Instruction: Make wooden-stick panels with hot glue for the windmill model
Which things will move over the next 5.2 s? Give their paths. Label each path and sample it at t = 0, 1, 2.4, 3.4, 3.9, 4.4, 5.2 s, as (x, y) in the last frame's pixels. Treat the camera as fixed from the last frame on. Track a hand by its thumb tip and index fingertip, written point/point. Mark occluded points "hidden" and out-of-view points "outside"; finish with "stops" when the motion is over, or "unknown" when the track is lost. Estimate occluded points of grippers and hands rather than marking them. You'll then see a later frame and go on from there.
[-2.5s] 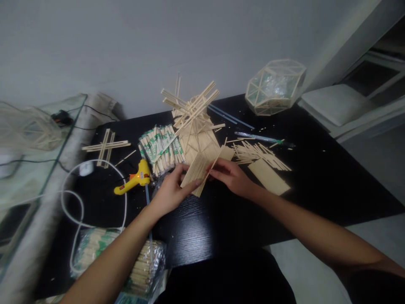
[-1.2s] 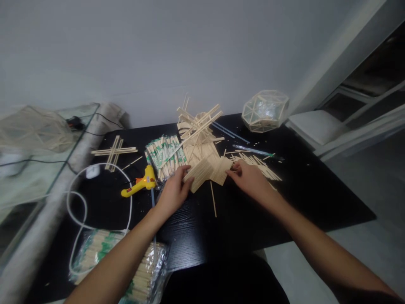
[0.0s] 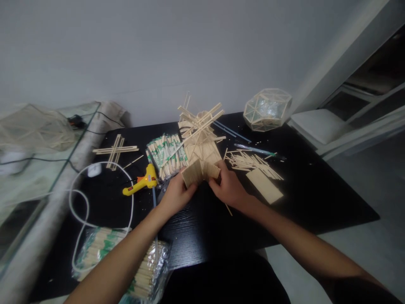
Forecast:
wooden-stick panel: (192, 173) (176, 168) (175, 166) (201, 191) (201, 191) (196, 192) (198, 195)
wooden-stick panel: (211, 170) (208, 192) (210, 188) (222, 160) (222, 161) stops
left hand: (196, 183)/(197, 173) (182, 163)/(180, 160) (188, 167)/(186, 163) (207, 194)/(207, 195) (207, 193)/(207, 192) (203, 186)/(202, 186) (206, 191)/(206, 190)
right hand: (212, 178)/(213, 171) (208, 193)/(197, 185) (209, 189)/(202, 183) (217, 165)/(219, 157) (215, 167)/(217, 159) (213, 170)/(213, 163) (213, 170)/(215, 163)

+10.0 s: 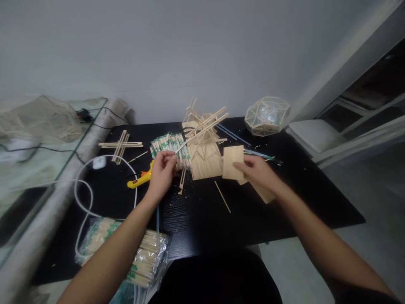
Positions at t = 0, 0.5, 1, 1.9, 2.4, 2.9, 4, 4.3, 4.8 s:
wooden-stick panel: (235, 165) (249, 166) stops
wooden-stick panel: (234, 160) (248, 162) stops
chopsticks in green-printed wrapper: (180, 149) (177, 152) (174, 154) (176, 165) (191, 172) (192, 172) (195, 178) (195, 176) (182, 162)
left hand: (178, 157)/(176, 156) (170, 161)/(170, 161) (164, 162)/(162, 160) (153, 164)/(153, 164) (177, 165)/(173, 159) (183, 165)/(180, 168) (194, 177)/(192, 179) (193, 173)/(190, 175) (170, 156)/(167, 159)
right hand: (233, 164)/(234, 168) (253, 162)/(259, 159) (219, 171)/(220, 171) (207, 173)/(205, 168) (206, 184)/(204, 184) (204, 185)/(205, 186) (203, 185)/(203, 186) (203, 184)/(202, 184) (204, 179)/(208, 185)

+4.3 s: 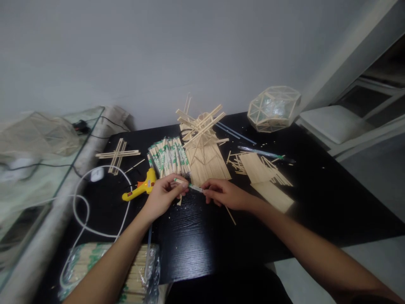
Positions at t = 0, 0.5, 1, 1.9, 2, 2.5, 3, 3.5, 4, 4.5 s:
chopsticks in green-printed wrapper: (192, 187) (175, 173) (163, 165) (176, 174) (176, 174) (182, 175) hidden hidden hidden hidden
bare wooden chopstick: hidden (200, 183) (240, 158) (255, 143) (254, 143) (201, 174) (195, 178) (196, 178) (195, 178) (205, 176)
left hand: (189, 183)/(187, 185) (162, 167)/(160, 170) (146, 162)/(143, 166) (175, 177)/(177, 177) (173, 176)/(174, 175) (173, 177)/(176, 174) (176, 179)/(180, 171) (175, 179)/(177, 178) (183, 183)/(184, 183) (188, 186)/(191, 181)
right hand: (201, 194)/(202, 193) (203, 189)/(209, 194) (216, 167)/(222, 178) (260, 152)/(261, 152) (257, 151)/(258, 149) (211, 175)/(209, 179) (208, 175)/(204, 174) (209, 175)/(207, 177) (205, 180)/(202, 180) (198, 187)/(193, 185)

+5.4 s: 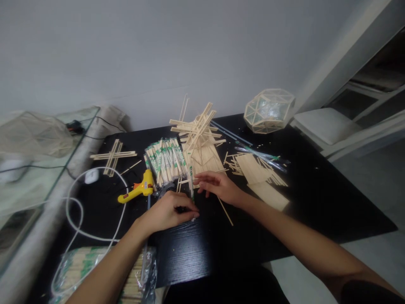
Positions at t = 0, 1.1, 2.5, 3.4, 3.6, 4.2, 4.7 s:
chopsticks in green-printed wrapper: (190, 186) (176, 167) (170, 148) (172, 159) (179, 144) (174, 165) (180, 173)
left hand: (198, 215)/(200, 215) (180, 186)/(175, 164) (176, 187)/(167, 162) (174, 184)/(169, 164) (174, 185)/(171, 165) (169, 184)/(175, 180) (173, 191)/(180, 194)
right hand: (198, 185)/(194, 177) (202, 179)/(198, 178) (202, 180)/(201, 183) (201, 180)/(201, 183) (201, 180)/(201, 183) (201, 181)/(201, 183) (202, 180)/(199, 178)

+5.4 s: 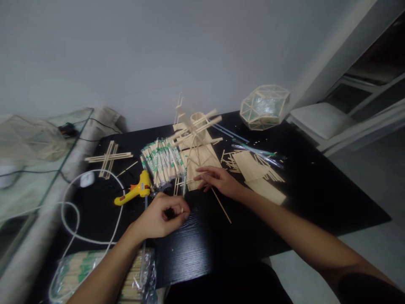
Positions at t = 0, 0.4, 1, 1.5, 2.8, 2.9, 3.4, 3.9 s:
chopsticks in green-printed wrapper: (185, 186) (182, 187) (200, 192) (200, 185) (200, 200) (201, 201) (203, 204) (252, 148)
left hand: (185, 213)/(185, 219) (188, 219)/(180, 226) (193, 228)/(190, 214) (192, 203)/(188, 209) (192, 207)/(189, 211) (192, 207)/(191, 211) (196, 211)/(196, 212) (192, 202)/(192, 206)
right hand: (199, 176)/(195, 172) (199, 178)/(195, 171) (209, 163)/(205, 165) (210, 162)/(208, 167) (210, 200)/(205, 198) (212, 200)/(209, 200) (216, 198)/(217, 201) (256, 150)/(259, 149)

